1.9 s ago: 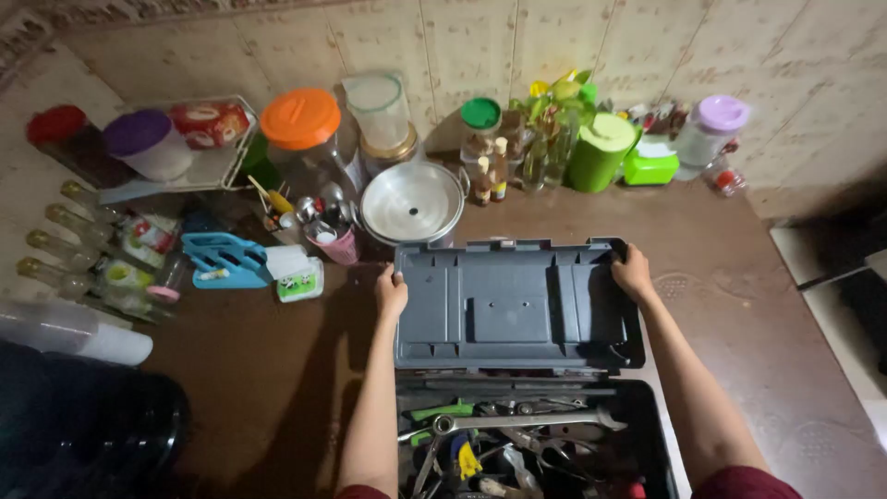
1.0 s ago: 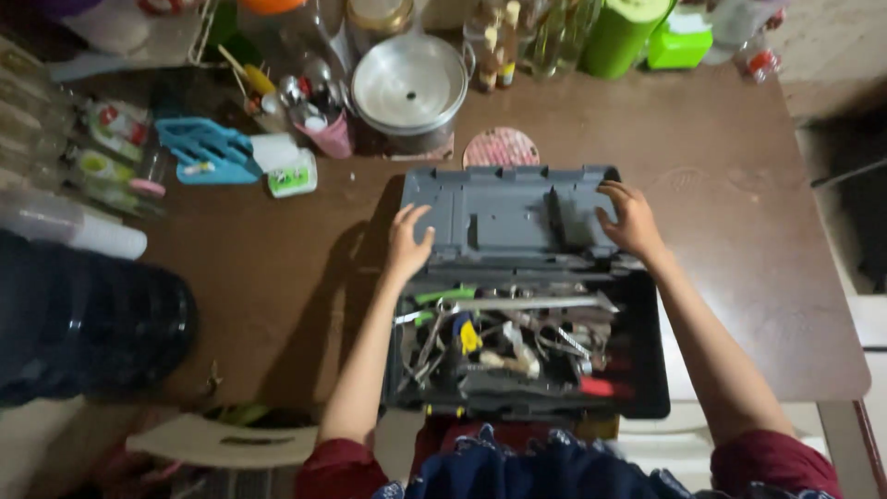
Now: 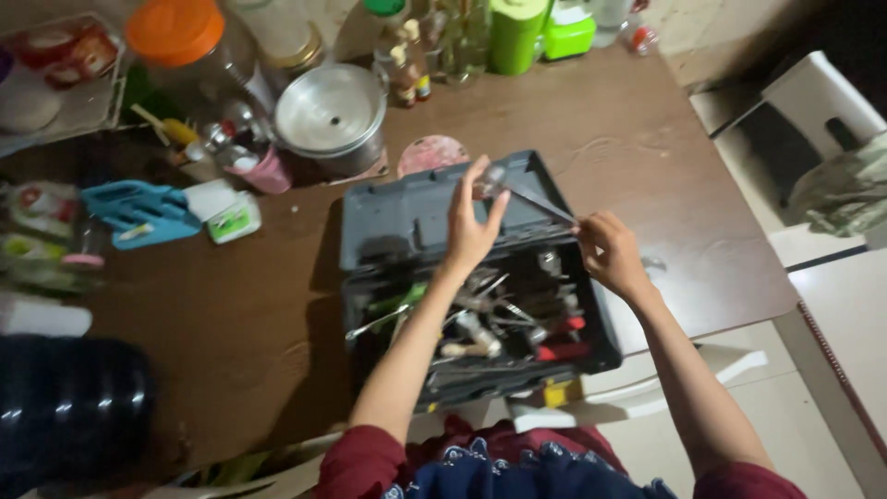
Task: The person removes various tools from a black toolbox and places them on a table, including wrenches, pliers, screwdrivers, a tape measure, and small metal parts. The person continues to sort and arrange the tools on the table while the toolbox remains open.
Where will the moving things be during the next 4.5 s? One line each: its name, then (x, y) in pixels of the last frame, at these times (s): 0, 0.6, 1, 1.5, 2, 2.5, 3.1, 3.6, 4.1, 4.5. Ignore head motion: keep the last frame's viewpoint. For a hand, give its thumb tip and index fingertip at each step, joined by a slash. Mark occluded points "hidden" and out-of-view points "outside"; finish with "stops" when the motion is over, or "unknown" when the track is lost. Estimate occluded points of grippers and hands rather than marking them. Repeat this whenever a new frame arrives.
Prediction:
black metal scissors: (496, 308) (496, 308) (496, 308) (496, 308) (496, 308) (500, 295) (624, 198) (647, 236) (639, 234) (637, 239)
left hand: (507, 194)/(485, 162) (580, 228)/(572, 214) (566, 219)/(565, 218) (545, 233)/(553, 222) (451, 303)/(450, 284) (464, 280)/(470, 272) (579, 234)/(580, 198) (596, 259)/(588, 233) (569, 250)/(574, 235) (509, 335)/(511, 321)
right hand: (577, 232)/(575, 225) (578, 222)/(579, 223) (575, 219)/(578, 221) (565, 215)/(570, 223) (569, 206)/(582, 194) (515, 299)/(507, 281) (619, 210)/(624, 202) (639, 252)/(654, 239) (631, 243)/(646, 231) (604, 237)/(608, 219)

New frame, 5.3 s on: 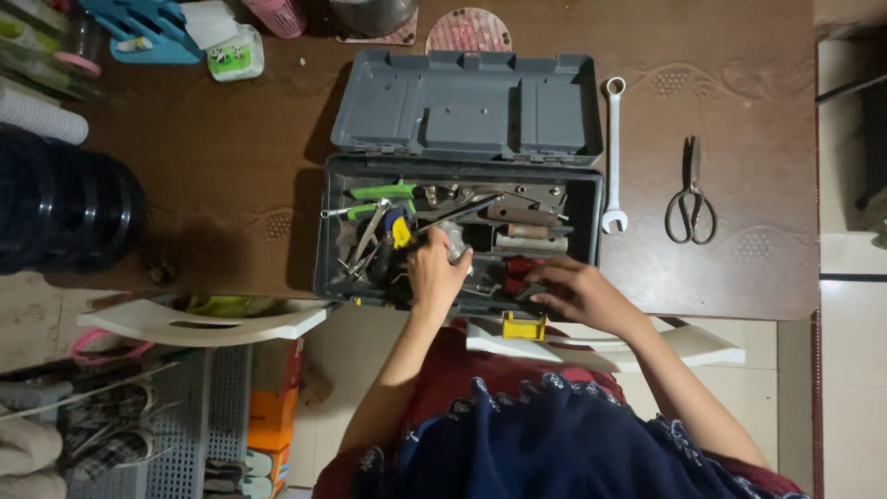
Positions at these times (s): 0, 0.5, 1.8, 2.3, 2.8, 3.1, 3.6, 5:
small clear plastic packet: (452, 243) (678, 272) (711, 246) (724, 282) stops
small black switch part: (686, 273) (774, 267) (753, 247) (750, 292) stops
hex keys in yellow and blue holder: (398, 230) (398, 230) (398, 230) (398, 230) (398, 244) (403, 244) (703, 130) (706, 22)
stubby black tool handle: hidden hidden hidden hidden (343, 261) (342, 261) (531, 187) (710, 155)
left hand: (471, 253)/(447, 247) (697, 289)/(693, 253) (743, 263)/(744, 242) (394, 247)/(387, 237) (373, 256)/(357, 233) (367, 255)/(352, 237) (532, 194)/(519, 168) (703, 174)/(688, 165)
right hand: (538, 299)/(533, 282) (801, 264)/(793, 247) (767, 234)/(779, 222) (482, 249)/(475, 237) (439, 237)/(437, 234) (441, 242)/(438, 235) (697, 186)/(712, 184) (708, 60)/(719, 58)

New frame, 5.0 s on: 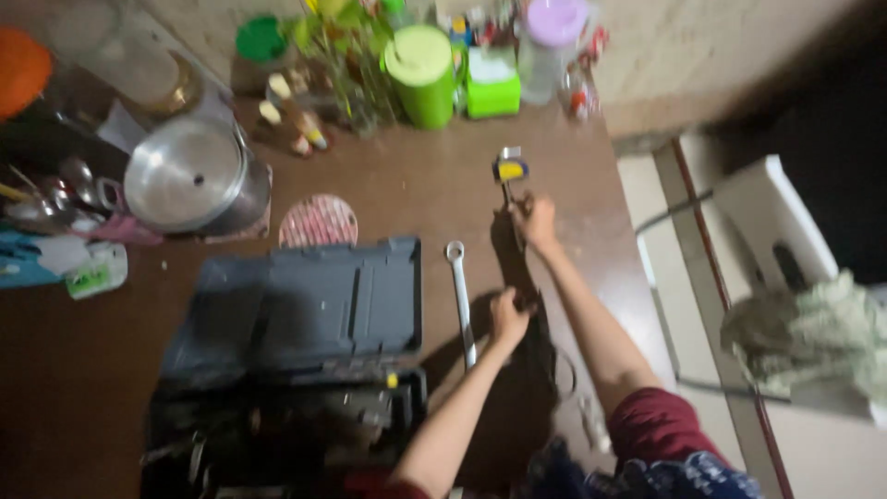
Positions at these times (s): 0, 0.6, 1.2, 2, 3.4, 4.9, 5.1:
stubby black tool handle: (524, 301) (506, 322) (592, 332) (614, 329) (604, 320) stops
small silver wrench: hidden hidden hidden hidden (162, 475) (444, 350) (441, 347)
left hand: (536, 307)/(523, 300) (369, 383)/(366, 362) (467, 442)/(476, 431) (546, 360)/(543, 313) (192, 465)/(179, 463) (447, 323)/(443, 317) (443, 326)/(438, 320)
right hand: (512, 206)/(521, 203) (495, 341)/(515, 332) (580, 350)/(595, 341) (601, 346)/(621, 324) (345, 447)/(331, 430) (555, 382)/(559, 371) (560, 375)/(564, 365)

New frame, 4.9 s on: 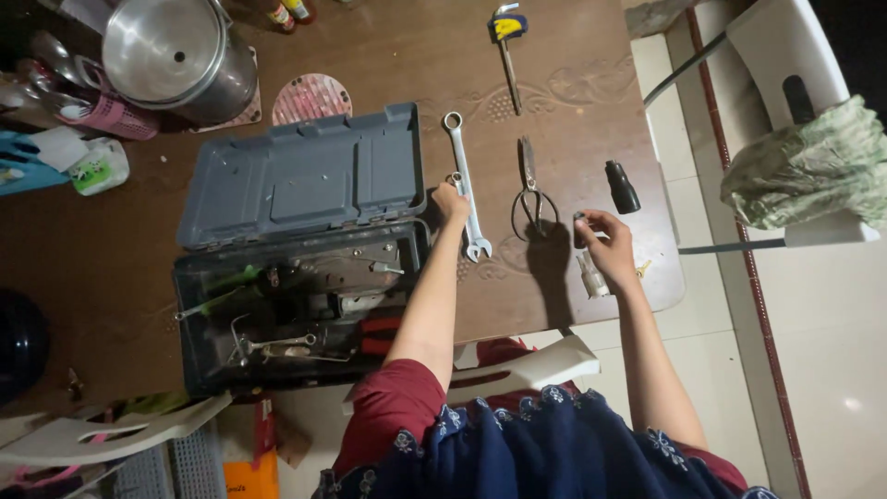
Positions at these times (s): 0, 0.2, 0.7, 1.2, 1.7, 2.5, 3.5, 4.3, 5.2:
small silver wrench: (463, 219) (459, 216) (465, 204) (471, 190) stops
short metal socket: (579, 230) (584, 226) (614, 158) (602, 72) (577, 64) stops
rusty tube socket: hidden hidden hidden hidden hidden hidden (410, 192) (553, 100) (566, 83)
grey steel tube socket: hidden hidden hidden hidden hidden hidden (425, 255) (610, 87) (599, 76)
left hand: (464, 197)/(459, 191) (460, 200)/(454, 195) (500, 162)/(486, 139) (560, 156)/(562, 140) (556, 142)/(564, 131) (299, 278)/(299, 272) (386, 216)/(379, 199) (573, 95)/(563, 110) (582, 91)/(570, 90)
right hand: (574, 223)/(578, 214) (578, 219)/(582, 212) (609, 153)/(611, 152) (601, 70)/(608, 70) (628, 65)/(641, 63) (396, 253)/(391, 242) (423, 272)/(415, 254) (610, 88)/(621, 84) (617, 78)/(615, 77)

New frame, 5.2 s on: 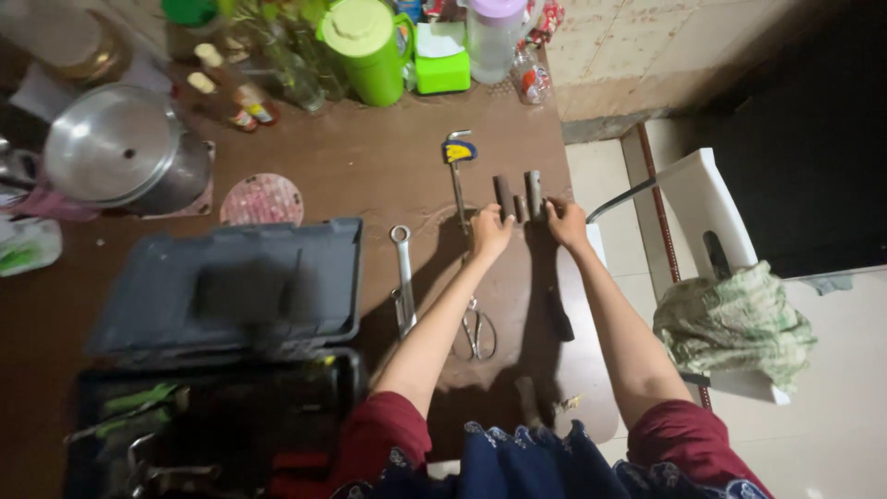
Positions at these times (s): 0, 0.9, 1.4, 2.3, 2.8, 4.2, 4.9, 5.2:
rusty tube socket: (503, 198) (478, 179) stops
grey steel tube socket: (535, 194) (520, 171) stops
red-handled crimping pliers: (277, 474) (277, 474) (300, 431) (262, 438) (513, 343) (459, 289) stops
small silver wrench: hidden hidden (204, 449) (110, 438) (272, 413) (422, 373) (368, 337) (376, 317)
short wooden-handled screwdriver: hidden hidden (187, 468) (85, 463) (249, 399) (413, 359) (365, 346) (408, 335)
left hand: (512, 216)/(501, 212) (178, 434)/(177, 416) (188, 480)/(185, 457) (107, 455)/(116, 443) (267, 406)/(281, 403) (414, 343)/(437, 348) (360, 349)/(379, 337) (414, 346)/(404, 326)
right hand: (547, 203)/(546, 200) (305, 378)/(296, 364) (304, 457)/(313, 429) (270, 458)/(279, 450) (527, 364)/(514, 378) (418, 339)/(422, 340) (389, 278)/(395, 279) (415, 320)/(416, 327)

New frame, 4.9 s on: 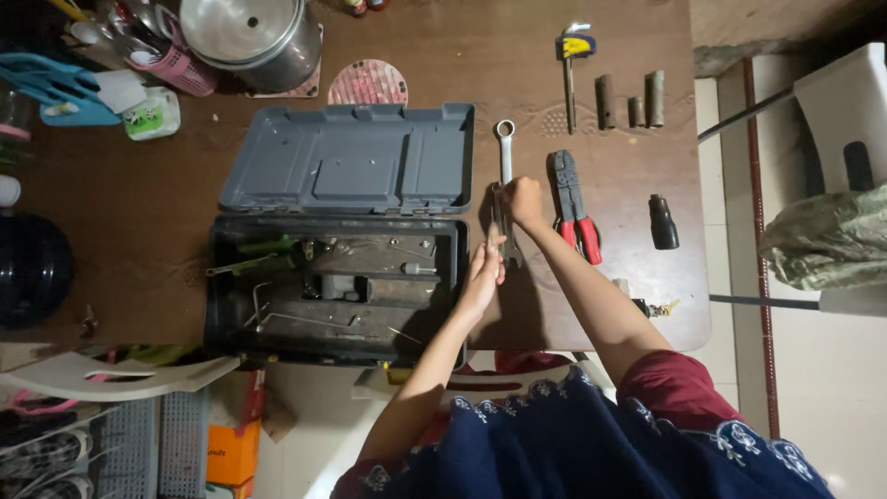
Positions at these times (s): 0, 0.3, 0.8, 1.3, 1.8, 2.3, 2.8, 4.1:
short wooden-handled screwdriver: (493, 241) (535, 240) (657, 244) (655, 237) (652, 230) stops
green-handled shears: (295, 249) (295, 249) (295, 249) (295, 249) (302, 247) (308, 245) (359, 226) (605, 209)
left hand: (490, 243)/(504, 237) (538, 251)/(525, 232) (634, 311)/(634, 286) (570, 273)/(572, 259) (268, 279)/(259, 262) (266, 265)/(264, 249) (292, 255)/(286, 234) (560, 239)/(559, 222)
right hand: (501, 190)/(506, 192) (546, 225)/(541, 234) (648, 247)/(656, 245) (626, 208)/(629, 203) (361, 278)/(349, 259) (322, 258)/(311, 249) (410, 234)/(512, 256) (606, 214)/(612, 218)

